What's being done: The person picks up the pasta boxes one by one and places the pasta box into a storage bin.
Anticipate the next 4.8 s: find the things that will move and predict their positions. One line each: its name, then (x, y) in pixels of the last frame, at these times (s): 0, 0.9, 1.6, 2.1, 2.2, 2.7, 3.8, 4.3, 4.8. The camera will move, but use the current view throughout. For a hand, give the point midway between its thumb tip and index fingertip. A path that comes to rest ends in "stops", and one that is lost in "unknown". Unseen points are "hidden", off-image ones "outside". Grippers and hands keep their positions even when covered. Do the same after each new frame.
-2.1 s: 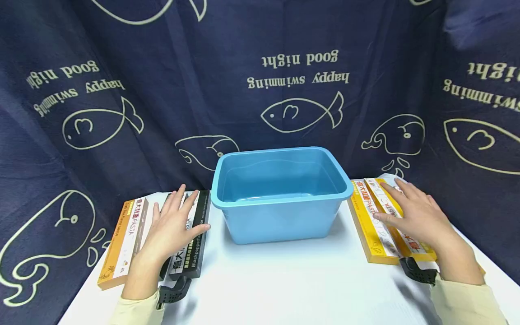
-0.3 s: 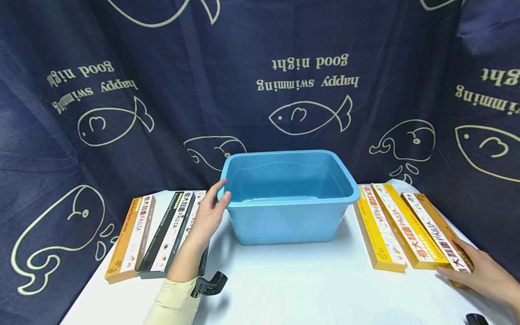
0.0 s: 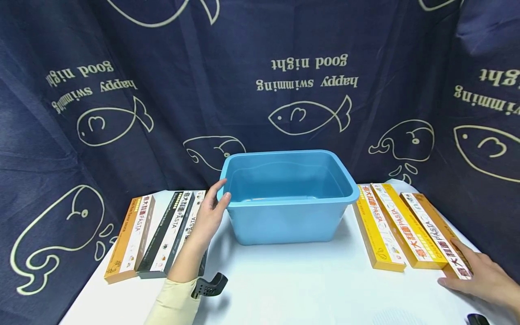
orange-brown and white pasta box: (438, 233) (442, 232) (446, 227) (451, 224) (452, 225) (459, 222) hidden (420, 166) (384, 161)
right hand: (453, 264) (481, 266) (485, 241) (491, 233) (494, 233) (512, 232) unknown

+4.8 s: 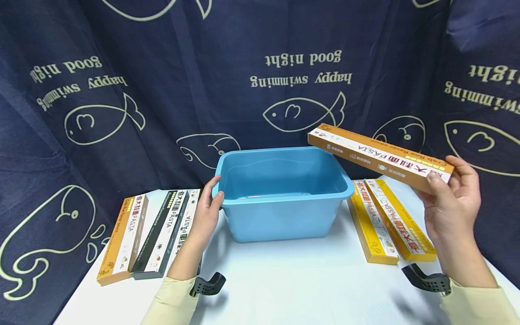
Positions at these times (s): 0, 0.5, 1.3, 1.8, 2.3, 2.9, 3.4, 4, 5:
orange-brown and white pasta box: (378, 157) (348, 159) (317, 169) (304, 173) (297, 178) (293, 185) (290, 188) (289, 192) (285, 194)
right hand: (442, 165) (407, 159) (369, 158) (351, 159) (339, 159) (328, 162) (322, 164) (317, 170) (313, 179)

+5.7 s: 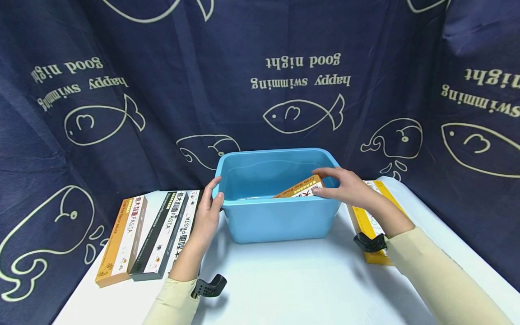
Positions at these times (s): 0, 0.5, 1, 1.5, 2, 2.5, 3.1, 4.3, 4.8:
yellow and white pasta box: (387, 196) (387, 196) (387, 196) (387, 196) (387, 196) (387, 196) (387, 196) (394, 216) (396, 217)
right hand: (314, 182) (314, 184) (316, 181) (331, 177) (352, 180) (375, 191) (396, 205) (409, 233) (411, 237)

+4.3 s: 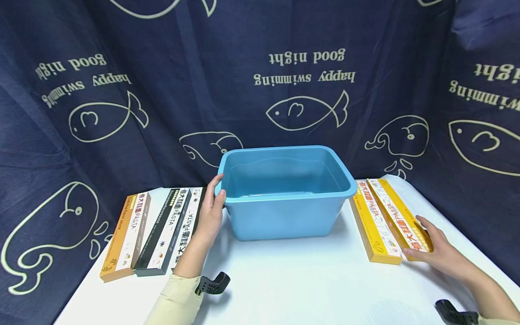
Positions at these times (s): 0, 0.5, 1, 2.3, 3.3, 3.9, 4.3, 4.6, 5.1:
yellow and white pasta box: (399, 216) (400, 216) (401, 216) (411, 212) (415, 211) (426, 209) (430, 204) (430, 196) (424, 184)
right hand: (413, 232) (416, 237) (419, 239) (443, 228) (448, 222) (469, 218) (474, 213) (478, 206) (477, 193)

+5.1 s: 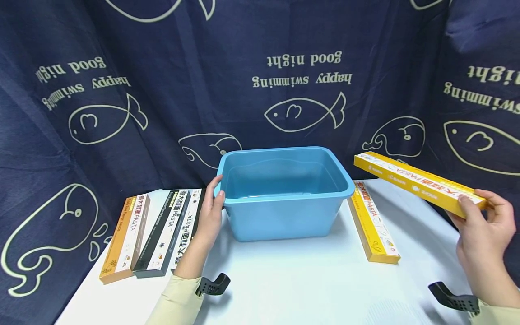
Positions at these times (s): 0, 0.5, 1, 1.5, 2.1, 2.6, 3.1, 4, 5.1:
yellow and white pasta box: (417, 182) (406, 173) (391, 167) (362, 161) (338, 162) (321, 168) (308, 173) (297, 179) (286, 180)
right hand: (471, 192) (467, 183) (451, 175) (418, 166) (390, 161) (370, 160) (350, 157) (327, 158) (317, 157)

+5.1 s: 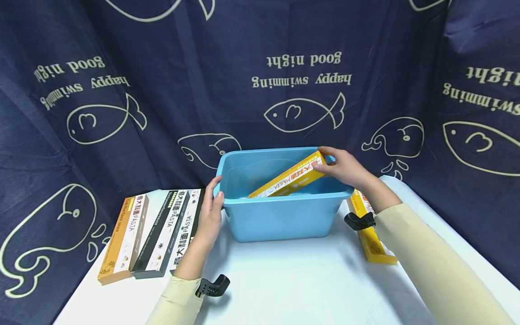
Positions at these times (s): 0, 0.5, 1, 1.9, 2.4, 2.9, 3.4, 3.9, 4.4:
yellow and white pasta box: (286, 181) (281, 180) (280, 181) (275, 194) stops
right hand: (317, 158) (315, 160) (314, 160) (316, 157) (325, 153) (347, 155) (369, 163) (377, 178) (374, 193)

